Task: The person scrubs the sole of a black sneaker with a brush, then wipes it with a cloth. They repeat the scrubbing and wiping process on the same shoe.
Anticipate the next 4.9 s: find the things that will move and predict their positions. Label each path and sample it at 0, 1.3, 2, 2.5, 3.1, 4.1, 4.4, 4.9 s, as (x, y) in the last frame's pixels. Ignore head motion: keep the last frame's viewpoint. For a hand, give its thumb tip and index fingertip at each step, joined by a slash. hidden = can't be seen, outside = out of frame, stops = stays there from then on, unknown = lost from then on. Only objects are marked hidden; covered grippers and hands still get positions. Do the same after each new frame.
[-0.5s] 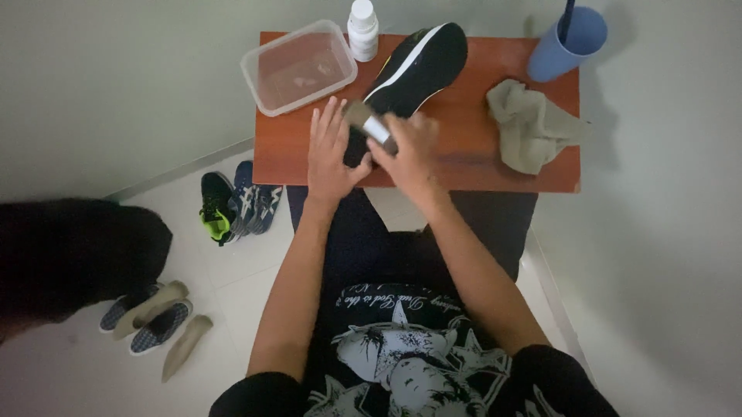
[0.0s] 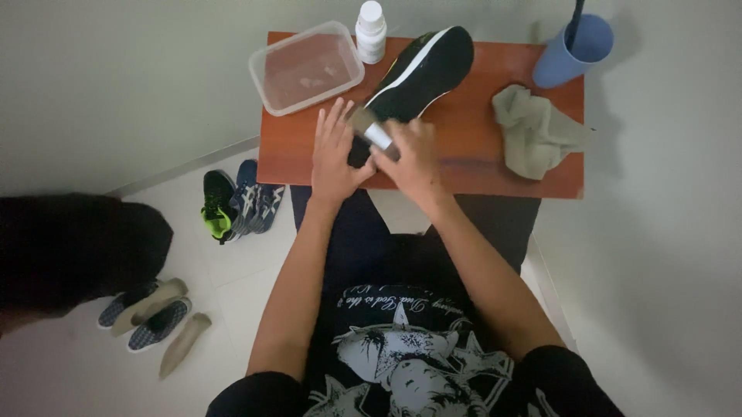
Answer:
wooden brush with white label: (376, 133) (391, 158) (404, 146) (390, 159) (400, 143) (401, 143) (396, 146) (389, 119)
left hand: (378, 151)/(365, 120) (388, 164)/(353, 105) (388, 160)/(352, 103) (370, 146)/(344, 103) (369, 143)/(343, 101) (363, 142)/(354, 107) (369, 147)/(355, 106) (370, 149)/(355, 108)
right hand: (369, 153)/(385, 128) (390, 176)/(401, 150) (397, 160)/(416, 143) (389, 172)/(399, 148) (396, 157)/(413, 137) (394, 161)/(414, 141) (390, 162)/(408, 144) (383, 141)/(402, 118)

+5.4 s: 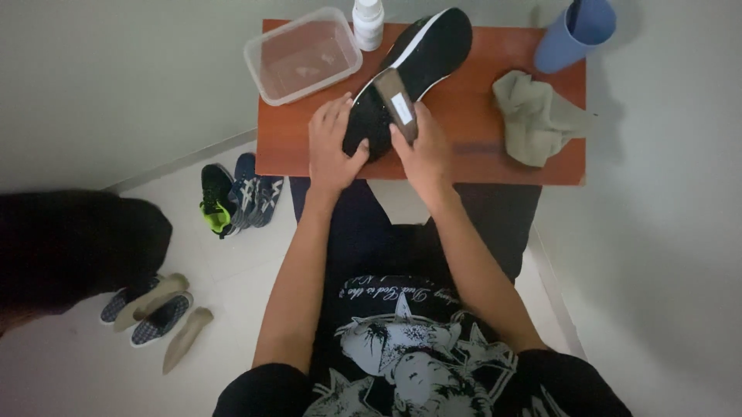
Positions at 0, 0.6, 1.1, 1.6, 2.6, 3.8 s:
wooden brush with white label: (398, 103) (388, 110) (375, 135) (391, 135) (389, 145) (402, 133)
right hand: (389, 125)/(410, 105) (382, 129)/(403, 110) (375, 157)/(389, 129) (388, 154)/(404, 135) (390, 161)/(403, 139) (394, 155)/(418, 143)

